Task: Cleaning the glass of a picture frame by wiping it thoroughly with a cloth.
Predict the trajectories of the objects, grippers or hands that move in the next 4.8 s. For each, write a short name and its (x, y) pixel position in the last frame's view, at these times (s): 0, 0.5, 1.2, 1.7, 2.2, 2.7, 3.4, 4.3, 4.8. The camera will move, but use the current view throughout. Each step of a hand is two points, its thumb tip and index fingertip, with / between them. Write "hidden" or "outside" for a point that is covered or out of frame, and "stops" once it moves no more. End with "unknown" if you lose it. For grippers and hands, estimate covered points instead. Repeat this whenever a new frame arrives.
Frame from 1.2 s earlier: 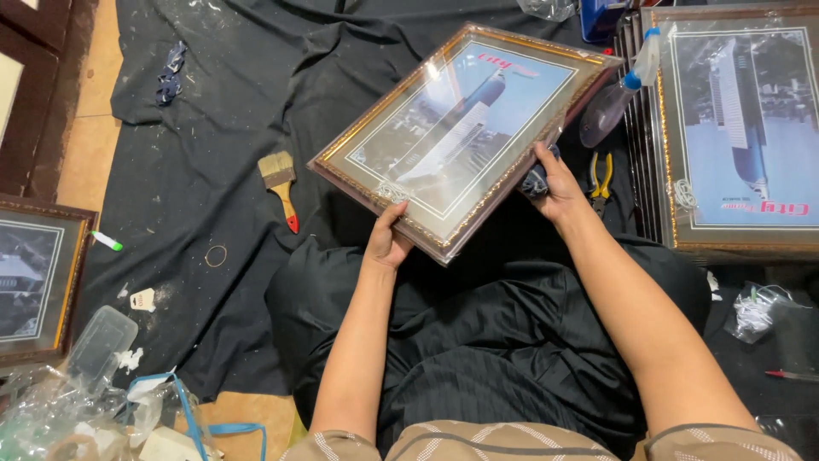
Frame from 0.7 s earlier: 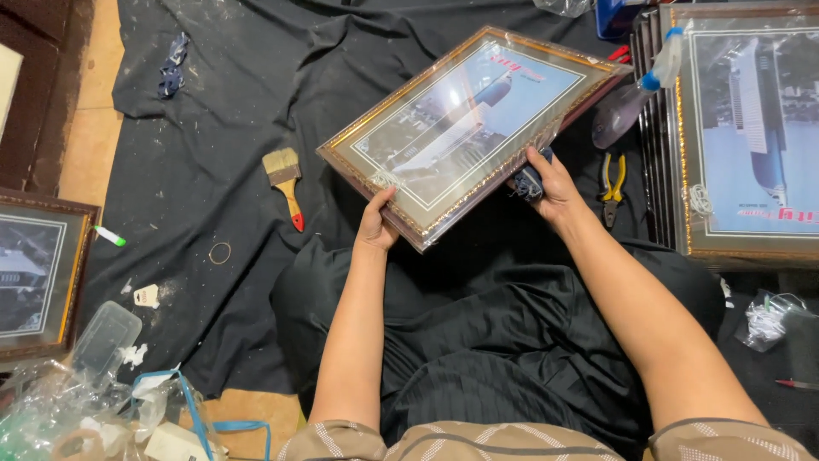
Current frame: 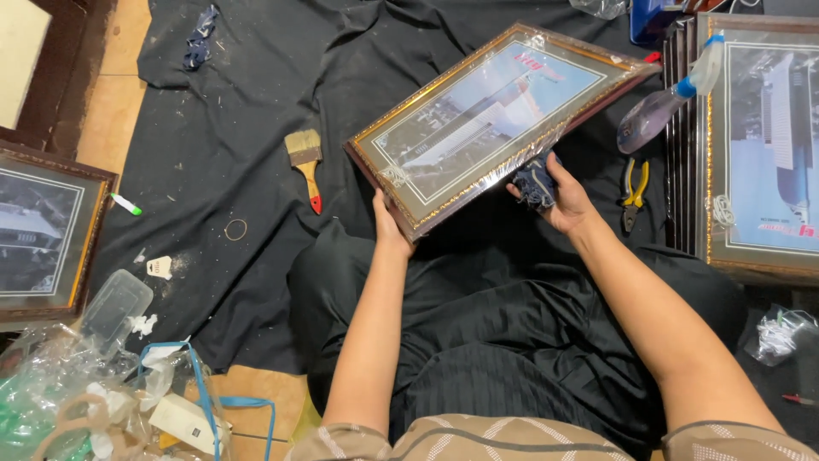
dark blue wiping cloth: (535, 183) (579, 146) (449, 159) (465, 149) (542, 107) (426, 163) (515, 106) (585, 155) (576, 149)
left hand: (379, 184)/(405, 184) (390, 201)/(419, 206) (395, 200)/(416, 206) (393, 197)/(413, 205) (391, 191)/(412, 204) (397, 189)/(417, 194) (392, 193)/(414, 203) (398, 208)/(399, 209) (391, 207)/(392, 210)
right hand: (551, 152)/(530, 157) (571, 142)/(579, 124) (465, 186)/(466, 169) (432, 207)/(436, 187) (547, 127)/(558, 109) (420, 208)/(421, 191) (508, 159)/(506, 143) (608, 101)/(594, 119) (583, 115)/(587, 116)

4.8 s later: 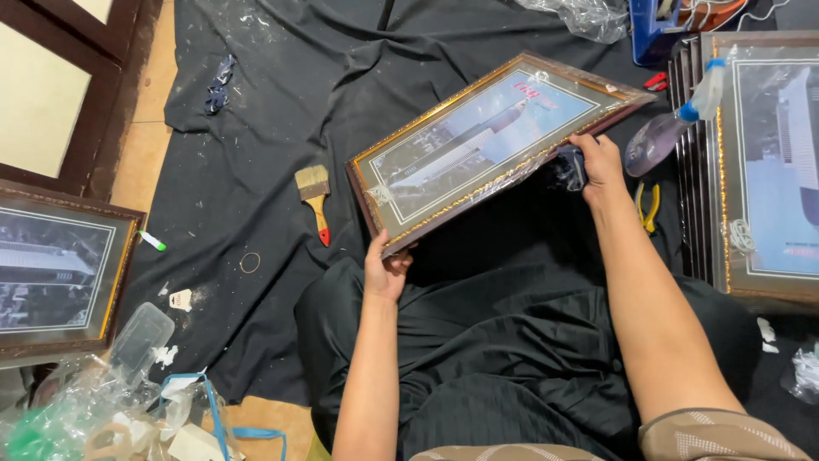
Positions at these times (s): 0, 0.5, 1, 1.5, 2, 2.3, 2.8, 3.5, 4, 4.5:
picture frame with brown and gold border: (484, 143) (501, 181) (497, 178) (486, 134) (479, 125) (468, 117) (479, 150) (474, 156) stops
dark blue wiping cloth: (568, 168) (587, 211) (592, 210) (614, 153) (581, 145) (584, 148) (591, 203) (618, 186) (610, 204) (610, 204)
clear spray bottle with blue collar: (665, 132) (665, 132) (665, 132) (665, 132) (665, 132) (665, 132) (665, 132) (665, 132) (665, 132) (646, 131)
left hand: (387, 230)/(389, 234) (342, 232)/(352, 244) (284, 223)/(354, 231) (307, 172)/(310, 156) (325, 161)/(325, 159) (328, 170)/(327, 183) (361, 161)/(355, 162) (368, 168)/(357, 171) (374, 191)/(345, 194) (375, 195)/(354, 198)
right hand: (572, 135)/(577, 135) (599, 174)/(607, 184) (603, 154)/(607, 163) (622, 110)/(619, 112) (588, 108)/(596, 96) (595, 103)/(600, 104) (584, 155)/(604, 160) (620, 140)/(627, 148) (656, 139)/(679, 142) (681, 102)/(700, 79)

